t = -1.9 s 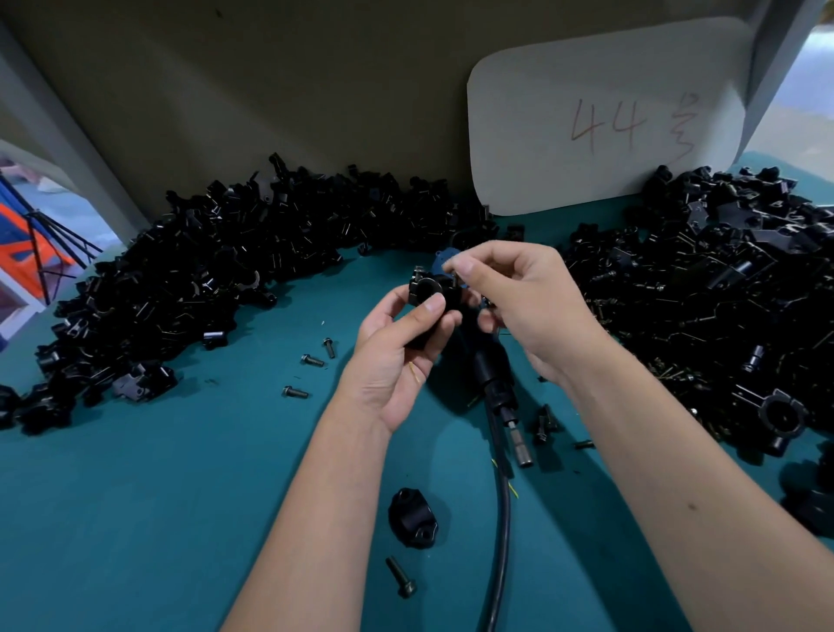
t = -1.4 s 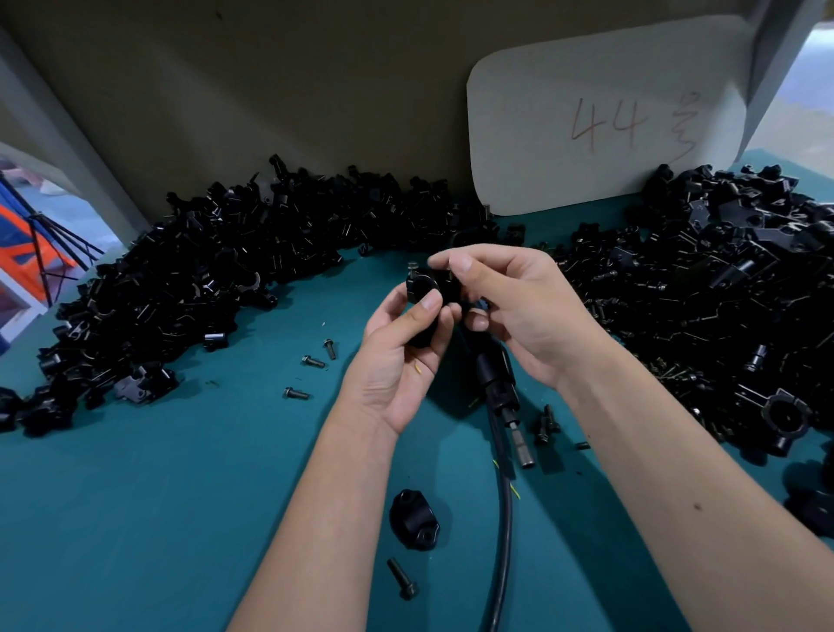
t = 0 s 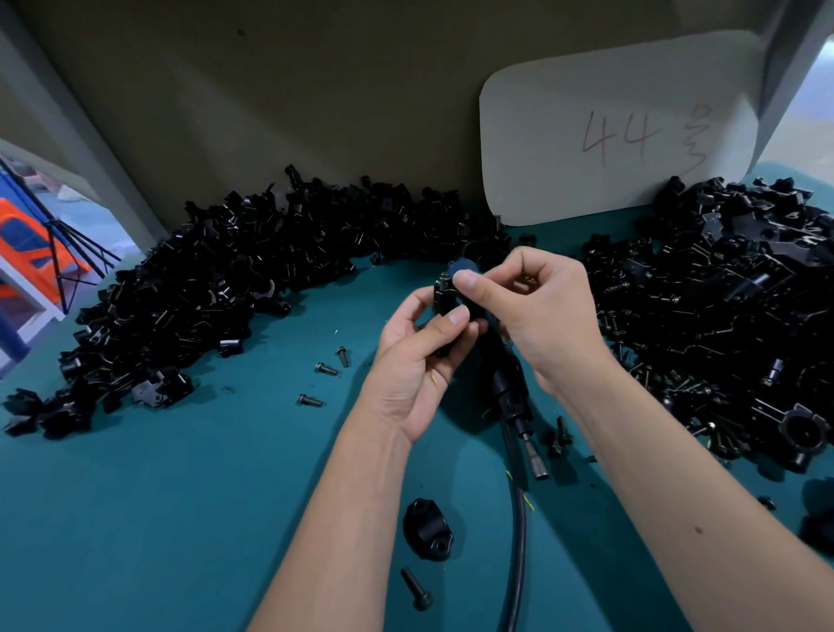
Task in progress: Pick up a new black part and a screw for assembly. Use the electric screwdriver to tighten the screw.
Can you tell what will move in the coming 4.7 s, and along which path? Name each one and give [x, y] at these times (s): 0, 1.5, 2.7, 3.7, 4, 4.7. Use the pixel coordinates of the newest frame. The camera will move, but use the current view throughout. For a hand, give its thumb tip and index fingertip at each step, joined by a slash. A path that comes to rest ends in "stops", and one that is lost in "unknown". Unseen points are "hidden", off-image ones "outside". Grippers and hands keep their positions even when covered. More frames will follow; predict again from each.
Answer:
blue electric screwdriver: [498, 361] [498, 361] [498, 361] [498, 361] [498, 361] [570, 245]
black ring clamp assembly: [455, 298] [451, 304] [454, 306] [422, 306] [404, 325] [437, 345]
left hand: [463, 311]/[459, 289] [477, 314]/[452, 298] [453, 307]/[449, 299] [426, 281]/[433, 313] [398, 302]/[397, 314] [440, 326]/[426, 336]
right hand: [458, 276]/[484, 293] [449, 278]/[469, 299] [466, 270]/[473, 281] [430, 312]/[436, 283] [437, 298]/[452, 289] [529, 228]/[553, 223]

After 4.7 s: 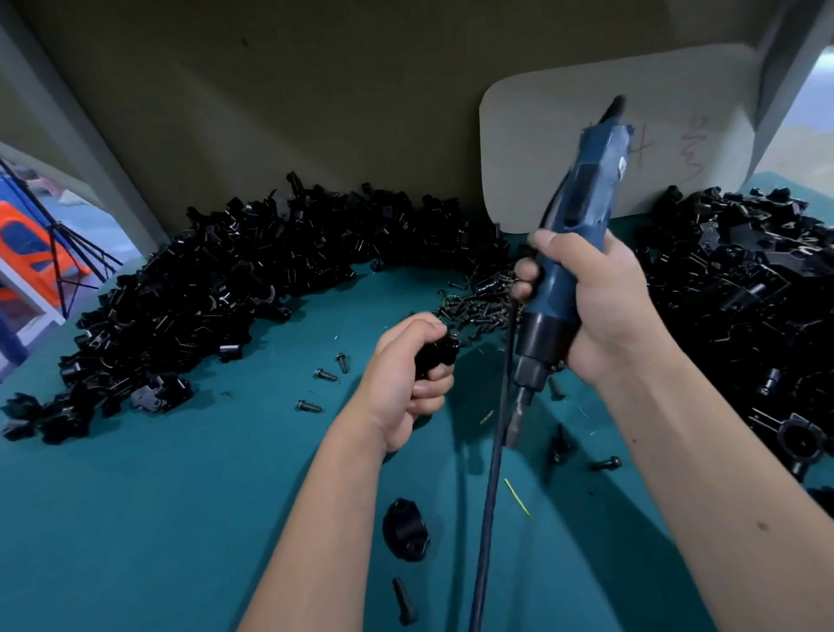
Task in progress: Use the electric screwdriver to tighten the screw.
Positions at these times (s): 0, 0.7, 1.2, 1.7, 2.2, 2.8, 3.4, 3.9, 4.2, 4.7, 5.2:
blue electric screwdriver: [568, 254] [585, 297] [656, 227] [652, 227] [651, 238] [646, 241] [646, 250] [663, 255] [661, 257] [653, 260] [653, 258]
black ring clamp assembly: [437, 352] [442, 368] [447, 376] [444, 376] [441, 374] [441, 374] [439, 381] [447, 364] [449, 361] [444, 359] [452, 353]
left hand: [439, 333]/[425, 343] [451, 349]/[437, 360] [458, 363]/[439, 364] [457, 367]/[445, 368] [462, 354]/[437, 367] [469, 343]/[436, 367] [454, 348]/[445, 376] [494, 376]/[448, 376] [501, 374]/[450, 374] [482, 358]/[486, 358] [488, 358]/[480, 340]
right hand: [528, 238]/[552, 232] [567, 191]/[570, 238] [627, 179]/[643, 199] [616, 198]/[635, 207] [613, 205]/[633, 219] [611, 212]/[631, 232] [657, 178]/[648, 215] [662, 185]/[659, 220] [655, 202]/[661, 233] stops

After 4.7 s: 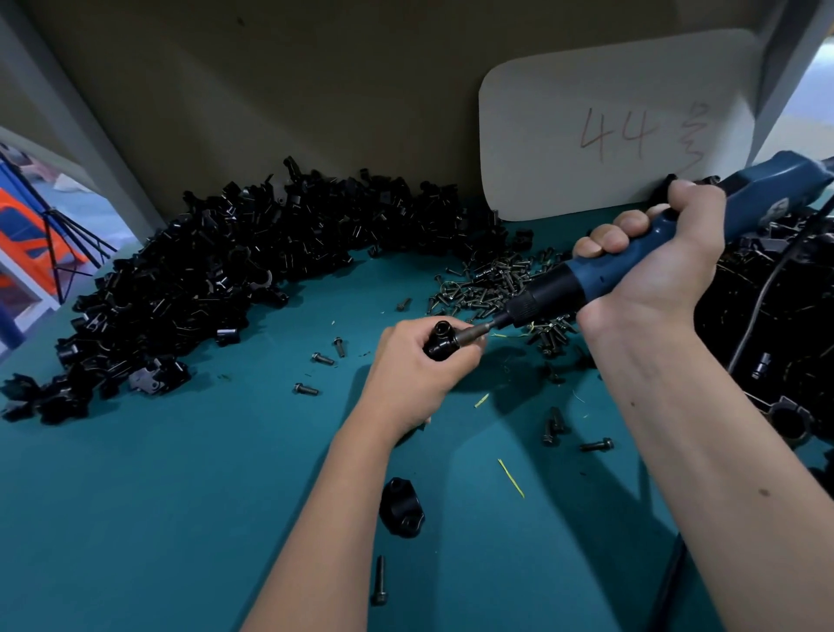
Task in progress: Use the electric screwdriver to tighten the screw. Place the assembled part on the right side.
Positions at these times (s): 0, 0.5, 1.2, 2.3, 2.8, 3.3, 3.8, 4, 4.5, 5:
blue electric screwdriver: [649, 244] [649, 242] [647, 230] [657, 223] [658, 211] [661, 213] [658, 197] [566, 245] [469, 361] [481, 361]
black ring clamp assembly: [440, 343] [449, 338] [447, 336] [416, 322] [442, 347] [445, 349] [420, 337] [368, 325] [373, 318] [510, 261]
left hand: [478, 342]/[482, 342] [484, 342]/[476, 325] [489, 333]/[472, 325] [446, 309]/[453, 319] [439, 321]/[454, 344] [449, 322]/[436, 348] [417, 310]/[408, 329] [348, 286]/[367, 322] [352, 297]/[383, 314] [479, 220]/[516, 244]
right hand: [653, 189]/[651, 222] [652, 188]/[654, 222] [645, 169]/[654, 191] [705, 125]/[668, 178] [672, 132]/[661, 175] [645, 153]/[655, 175] [669, 100]/[654, 157] [540, 157]/[544, 201] [441, 344]/[459, 333] [512, 232]/[516, 241]

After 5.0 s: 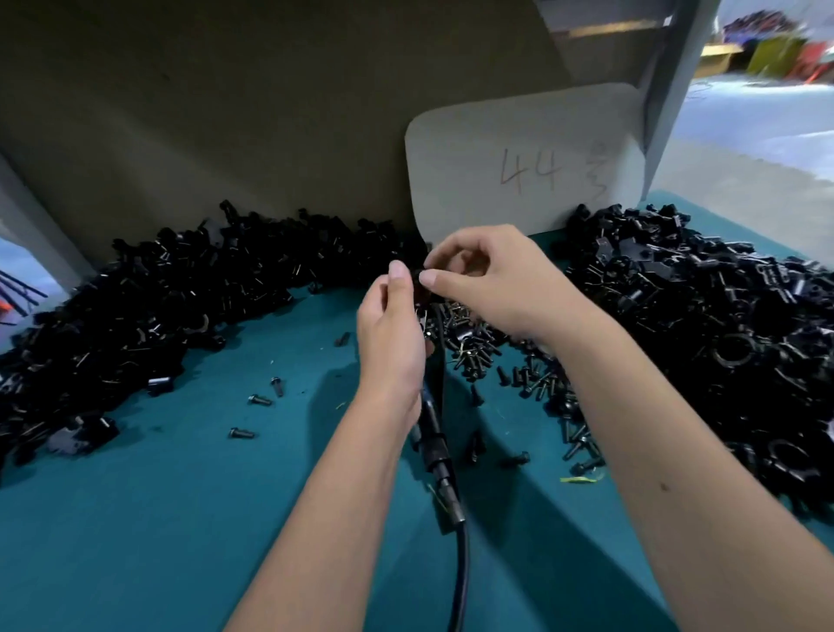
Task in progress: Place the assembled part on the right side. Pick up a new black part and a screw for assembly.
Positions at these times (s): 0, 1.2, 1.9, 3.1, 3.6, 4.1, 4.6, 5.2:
black clamp base half: hidden hidden [372, 222] [345, 349] [359, 361] [375, 358] [369, 343] [378, 346]
black clamp cap half: hidden hidden [457, 229] [398, 327] [371, 345] [383, 343] [371, 328] [382, 328]
left hand: [394, 261]/[430, 281] [397, 273]/[408, 264] [376, 210]/[379, 221] [351, 352]/[322, 303] [391, 353]/[378, 311] [403, 358]/[393, 340] [390, 356]/[386, 335] [374, 350]/[378, 330]
right hand: [424, 271]/[428, 279] [473, 266]/[455, 256] [462, 211]/[456, 230] [400, 344]/[388, 313] [421, 295]/[422, 329] [394, 335]/[378, 329] [395, 343]/[383, 320] [394, 334]/[391, 318]

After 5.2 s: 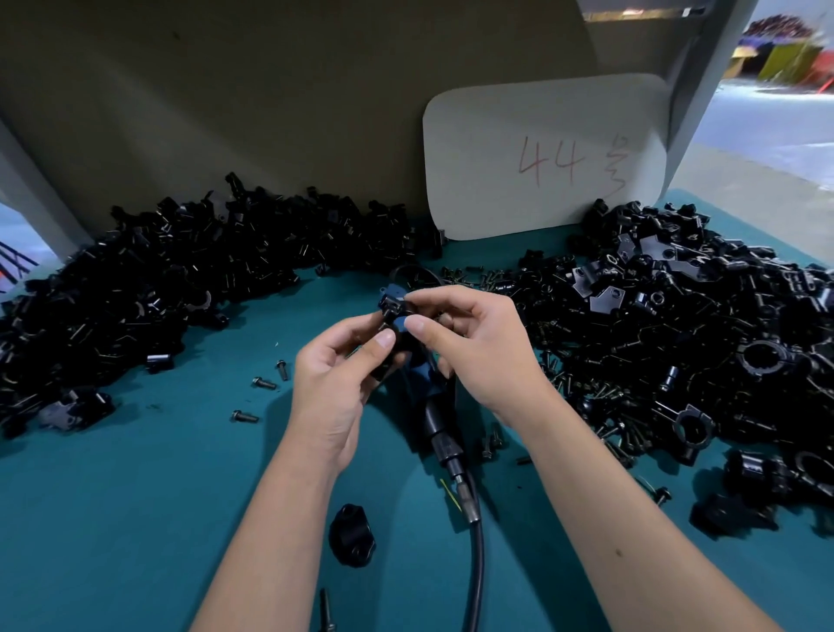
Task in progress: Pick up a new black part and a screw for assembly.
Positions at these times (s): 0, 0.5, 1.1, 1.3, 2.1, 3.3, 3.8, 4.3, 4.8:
black clamp base half: [395, 334] [388, 337] [390, 337] [390, 338] [377, 349] [358, 343] [357, 346] [377, 344] [385, 347]
black clamp cap half: [400, 314] [401, 323] [403, 320] [403, 322] [394, 330] [376, 329] [374, 329] [388, 330] [394, 334]
small metal screw: hidden hidden hidden hidden hidden hidden hidden [408, 302] [399, 324]
left hand: [391, 337]/[395, 316] [387, 331]/[391, 316] [393, 335]/[392, 318] [390, 335]/[391, 321] [384, 333]/[376, 328] [365, 329]/[361, 324] [362, 328]/[362, 322] [390, 344]/[383, 328] [403, 350]/[390, 331]
right hand: [411, 321]/[408, 304] [407, 346]/[402, 308] [407, 350]/[405, 314] [406, 349]/[404, 315] [482, 334]/[478, 327] [443, 318]/[432, 311] [478, 314]/[488, 321] [416, 299]/[406, 315] [404, 318]/[418, 331]

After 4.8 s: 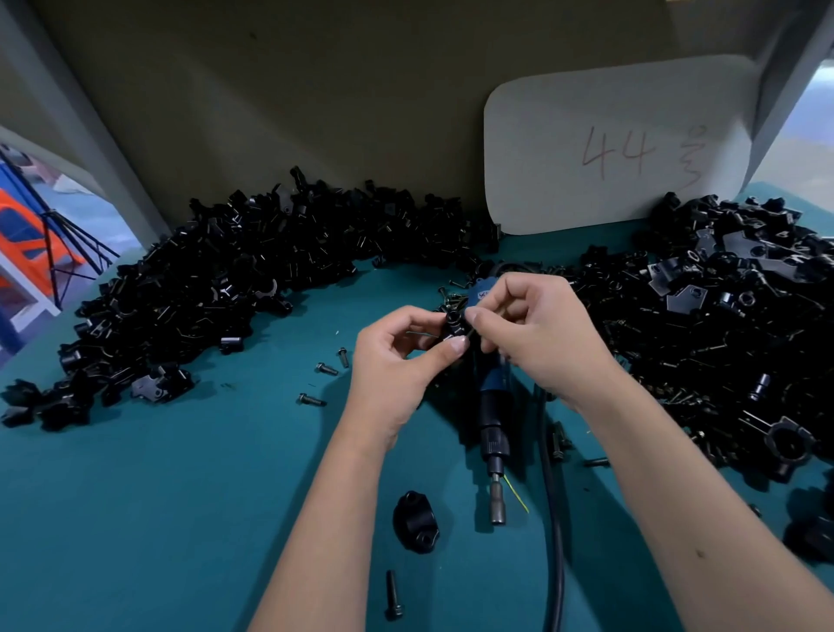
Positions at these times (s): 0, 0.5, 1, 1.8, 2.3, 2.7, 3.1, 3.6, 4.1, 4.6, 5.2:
black clamp base half: [450, 339] [446, 338] [402, 325] [453, 322] [439, 327] [421, 344] [423, 347] [426, 360] [428, 355] [420, 352] [421, 351]
black clamp cap half: [459, 326] [458, 325] [414, 317] [463, 315] [456, 315] [436, 327] [442, 330] [443, 346] [444, 343] [430, 339] [432, 337]
dark metal screw: [596, 463] [596, 463] [596, 463] [596, 463] [596, 463] [592, 446] [459, 300] hidden hidden hidden hidden
left hand: [468, 342]/[455, 322] [468, 343]/[454, 322] [413, 319]/[406, 308] [464, 332]/[458, 313] [439, 314]/[439, 312] [426, 329]/[426, 329] [439, 319]/[432, 321] [445, 329]/[442, 332] [434, 319]/[455, 321] [424, 315]/[434, 312] [423, 314]/[429, 315]
right hand: [468, 310]/[482, 325] [471, 295]/[484, 320] [475, 295]/[489, 318] [467, 298]/[491, 323] [532, 399]/[554, 393] [596, 444]/[609, 443] [464, 286]/[467, 299] [454, 314]/[461, 325] [437, 322]/[455, 328] [428, 316]/[438, 317] [428, 315]/[442, 317]

